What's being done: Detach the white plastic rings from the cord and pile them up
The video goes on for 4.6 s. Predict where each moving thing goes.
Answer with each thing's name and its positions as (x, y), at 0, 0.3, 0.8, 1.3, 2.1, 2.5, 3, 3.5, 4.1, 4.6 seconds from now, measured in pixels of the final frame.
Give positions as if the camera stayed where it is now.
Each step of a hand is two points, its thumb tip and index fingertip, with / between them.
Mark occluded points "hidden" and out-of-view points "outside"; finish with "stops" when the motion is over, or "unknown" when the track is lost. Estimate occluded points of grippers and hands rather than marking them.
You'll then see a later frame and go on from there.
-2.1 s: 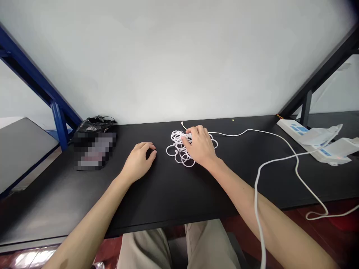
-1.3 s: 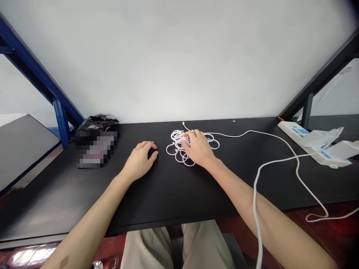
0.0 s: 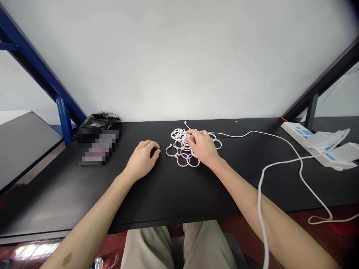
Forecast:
white plastic ring: (172, 150) (172, 150) (173, 152) (174, 148) (173, 149) (174, 147) (171, 149) (164, 144) (141, 139) (137, 141)
left hand: (159, 150)/(160, 149) (165, 149)/(164, 151) (176, 160)/(178, 158) (168, 148)/(169, 145) (166, 146)/(166, 143) (170, 148)/(167, 145) (164, 149)/(167, 147) (157, 142)/(159, 140) (142, 136)/(142, 134) (168, 141)/(169, 141)
right hand: (187, 138)/(185, 135) (189, 140)/(185, 134) (185, 140)/(182, 137) (169, 156)/(169, 141) (168, 155)/(169, 143) (178, 144)/(177, 144) (173, 148)/(173, 149) (179, 138)/(176, 139) (185, 142)/(183, 143) (176, 144)/(170, 147)

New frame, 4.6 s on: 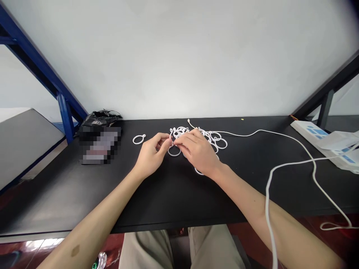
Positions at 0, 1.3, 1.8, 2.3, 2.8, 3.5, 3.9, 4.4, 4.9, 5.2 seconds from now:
white plastic ring: (174, 148) (174, 149) (145, 137) (142, 138) (137, 139) stops
white plastic ring: hidden hidden (174, 150) (170, 143) (171, 142) (172, 147) (172, 147) (138, 143) (141, 143) (141, 143)
white plastic ring: hidden hidden hidden hidden hidden hidden hidden (189, 151) (181, 144) (174, 146)
left hand: (171, 140)/(171, 140) (170, 148)/(170, 149) (144, 134)/(146, 133) (160, 138)/(161, 139) (167, 141)/(164, 140) (169, 143)/(171, 144) (169, 144)/(171, 143) (136, 135)/(138, 137) (171, 143)/(171, 143) (169, 145)/(169, 143)
right hand: (179, 143)/(173, 146) (180, 147)/(178, 149) (175, 154)/(175, 149) (175, 149)/(173, 150) (175, 144)/(176, 142) (177, 147)/(174, 147) (176, 146)/(173, 145) (189, 145)/(188, 143) (187, 140)/(187, 141) (179, 143)/(179, 145)

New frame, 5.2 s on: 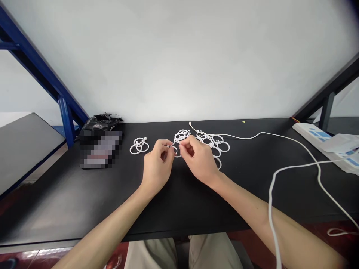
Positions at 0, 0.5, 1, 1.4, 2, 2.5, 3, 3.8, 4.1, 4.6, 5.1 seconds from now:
white plastic ring: (176, 149) (177, 152) (137, 144) hidden hidden hidden hidden hidden hidden hidden hidden
white plastic ring: hidden hidden (171, 153) (168, 148) (171, 148) (173, 149) (174, 154) (135, 144) hidden hidden hidden
white plastic ring: hidden hidden hidden hidden hidden hidden hidden hidden (184, 146) (178, 143) (169, 148)
left hand: (172, 148)/(172, 147) (171, 149)/(174, 147) (134, 138)/(137, 138) (159, 140)/(160, 140) (169, 145)/(167, 145) (169, 147)/(170, 146) (172, 150)/(173, 151) (136, 137)/(136, 138) (147, 139)/(147, 139) (160, 143)/(162, 145) (163, 149)/(164, 145)
right hand: (182, 146)/(181, 149) (180, 148)/(178, 151) (177, 157)/(177, 160) (176, 153)/(175, 155) (178, 149)/(178, 146) (178, 149)/(176, 148) (179, 153)/(177, 155) (189, 144)/(190, 138) (185, 144)/(183, 139) (184, 145)/(181, 147) (178, 150)/(173, 148)

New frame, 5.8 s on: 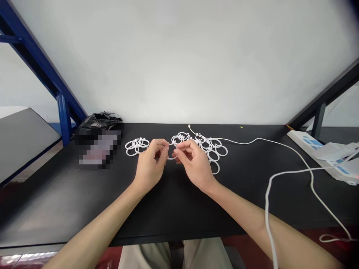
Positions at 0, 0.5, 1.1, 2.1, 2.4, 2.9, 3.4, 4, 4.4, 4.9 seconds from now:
white plastic ring: (172, 151) (173, 156) (137, 143) hidden hidden hidden hidden hidden hidden hidden
white plastic ring: hidden hidden hidden (173, 153) (174, 153) (170, 147) (173, 150) (172, 151) (172, 153) (149, 138)
left hand: (167, 149)/(168, 148) (170, 152)/(171, 152) (136, 139)/(133, 139) (170, 147)/(168, 151) (172, 152)/(170, 154) (166, 144)/(168, 148) (170, 146)/(169, 146) (167, 146)/(167, 149) (168, 148)/(168, 151) (145, 134)/(145, 136)
right hand: (176, 149)/(176, 149) (176, 153)/(175, 154) (190, 148)/(191, 148) (176, 159)/(172, 162) (176, 160)/(174, 163) (177, 153)/(176, 145) (179, 149)/(178, 147) (177, 152)/(175, 146) (176, 153)/(174, 151) (175, 156)/(173, 151)

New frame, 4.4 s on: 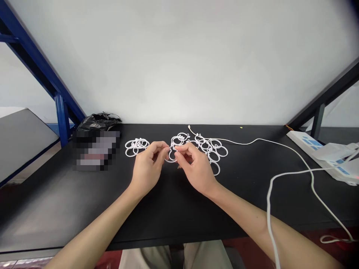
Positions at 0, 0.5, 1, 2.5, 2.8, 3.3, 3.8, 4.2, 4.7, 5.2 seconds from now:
white plastic ring: (172, 154) (148, 139) (134, 143) hidden hidden hidden hidden hidden hidden hidden
white plastic ring: hidden (175, 155) (175, 149) (173, 157) (150, 140) (135, 140) (138, 135) stops
white plastic ring: hidden hidden hidden hidden hidden (182, 151) (171, 148) (167, 150) (170, 149) (172, 156)
left hand: (168, 149)/(168, 152) (145, 135)/(144, 136) (128, 133)/(128, 137) (170, 153)/(171, 153) (150, 138)/(150, 138) (139, 140)/(135, 132) (162, 145)/(162, 143) (164, 149)/(163, 144) (168, 148)/(166, 145) (169, 153)/(171, 153)
right hand: (176, 154)/(174, 152) (175, 157)/(173, 151) (180, 155)/(176, 156) (178, 155)/(174, 155) (184, 145)/(183, 141) (185, 154)/(184, 156) (178, 153)/(174, 153) (177, 150)/(176, 150) (177, 150)/(177, 148) (177, 155)/(176, 156)

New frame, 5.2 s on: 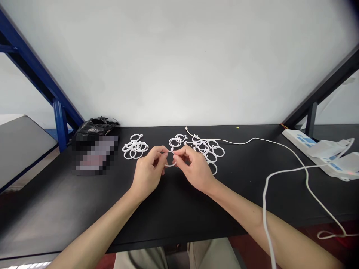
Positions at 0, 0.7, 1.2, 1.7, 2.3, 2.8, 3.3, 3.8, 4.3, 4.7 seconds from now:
white plastic ring: (170, 158) (132, 141) hidden hidden hidden hidden hidden hidden hidden hidden
white plastic ring: hidden hidden (182, 153) (170, 151) (170, 156) (129, 138) (123, 142) stops
white plastic ring: hidden hidden hidden (159, 143) (159, 143) (159, 143) (161, 146) (163, 147) (167, 150) (167, 154)
left hand: (166, 155)/(168, 155) (132, 140)/(133, 136) (146, 143)/(147, 142) (164, 150)/(163, 149) (166, 154)/(168, 154) (128, 136)/(130, 133) (134, 139)/(129, 134) (164, 148)/(162, 144) (164, 147)/(163, 147) (163, 152)/(165, 152)
right hand: (175, 156)/(173, 157) (181, 162)/(185, 159) (182, 158)/(182, 161) (173, 155)/(174, 148) (175, 156)/(171, 154) (171, 156)/(167, 156) (166, 151)/(163, 153) (173, 157)/(167, 156) (171, 150)/(170, 147) (170, 153)/(168, 154)

